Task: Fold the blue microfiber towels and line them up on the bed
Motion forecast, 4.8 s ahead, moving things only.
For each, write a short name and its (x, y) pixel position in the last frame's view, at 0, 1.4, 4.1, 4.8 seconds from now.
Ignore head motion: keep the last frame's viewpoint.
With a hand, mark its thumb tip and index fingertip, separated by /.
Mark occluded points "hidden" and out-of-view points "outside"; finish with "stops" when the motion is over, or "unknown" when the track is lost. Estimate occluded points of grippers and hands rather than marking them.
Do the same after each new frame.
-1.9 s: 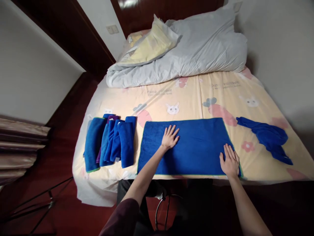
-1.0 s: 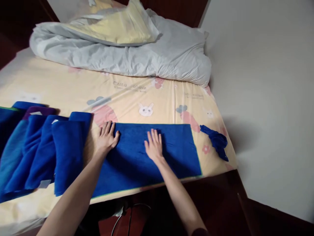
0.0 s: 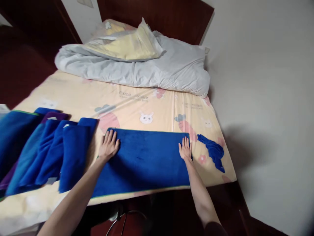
blue towel with green trim: (145, 161) (145, 161) (172, 211) outside
left hand: (119, 143)/(116, 134) outside/(91, 222) (148, 129)/(150, 125) unknown
right hand: (180, 146)/(184, 140) outside (218, 235)/(208, 210) outside

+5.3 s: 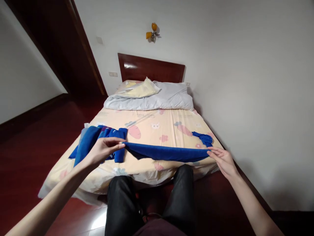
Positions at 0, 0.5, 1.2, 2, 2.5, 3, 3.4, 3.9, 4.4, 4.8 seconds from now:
blue towel with green trim: (166, 153) (159, 161) (156, 144) (156, 149) (155, 153) (155, 155) (154, 155) (155, 155) (153, 151) (153, 151)
left hand: (127, 145)/(125, 142) (129, 140)/(128, 139) (135, 155)/(135, 154) (135, 163)/(134, 163) unknown
right hand: (208, 152)/(208, 148) (189, 140)/(189, 138) (177, 154)/(176, 154) (176, 161)/(178, 159) (175, 160)/(178, 159) unknown

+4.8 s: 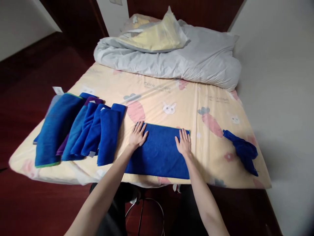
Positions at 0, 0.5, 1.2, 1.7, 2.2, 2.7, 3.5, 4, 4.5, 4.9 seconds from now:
blue towel with green trim: (160, 150) (160, 150) (160, 150) (160, 150) (160, 150) (160, 153) (159, 157) stops
left hand: (148, 133)/(146, 124) (151, 156)/(152, 145) (118, 182)/(123, 171) (115, 193)/(121, 182) (122, 185)/(125, 172) (122, 186)/(125, 175) (121, 185)/(127, 177) (121, 179)/(122, 179) (122, 178)/(123, 176) (122, 178)/(122, 173)
right hand: (176, 137)/(179, 130) (164, 156)/(167, 146) (186, 179)/(189, 167) (196, 197)/(194, 188) (194, 192)/(190, 182) (191, 191)/(189, 183) (193, 189)/(186, 183) (193, 184)/(190, 180) (191, 180)/(190, 178) (191, 181)/(190, 178)

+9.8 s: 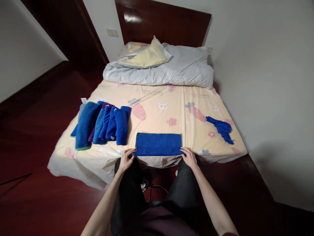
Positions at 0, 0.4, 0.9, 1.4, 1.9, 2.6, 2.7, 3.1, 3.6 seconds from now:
blue towel with green trim: (158, 144) (159, 143) (159, 148) (159, 148) (159, 148) (158, 147) (158, 147) (158, 151) (158, 152)
left hand: (135, 155)/(137, 151) (134, 153)/(135, 151) (134, 151)/(133, 148) (134, 152)/(134, 148) (134, 153)/(136, 150) (134, 153)/(136, 149) (134, 152)/(135, 150) (134, 150)/(133, 149) (134, 148)/(134, 147)

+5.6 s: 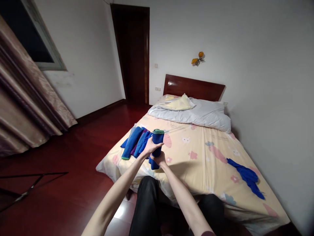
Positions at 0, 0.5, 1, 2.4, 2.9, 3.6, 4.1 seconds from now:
blue towel with green trim: (157, 147) (146, 142) (148, 144) (150, 149) stops
crumpled blue towel: (248, 176) (248, 176) (248, 176) (248, 176) (248, 176) (241, 176) (217, 232)
left hand: (164, 143)/(159, 139) (151, 138)/(149, 135) (152, 139)/(150, 135) unknown
right hand: (150, 156)/(153, 155) (140, 150)/(144, 148) (140, 147)/(144, 146) (239, 208)/(239, 207) (253, 194)/(251, 189) (243, 169)/(236, 167) (232, 223)/(220, 212)

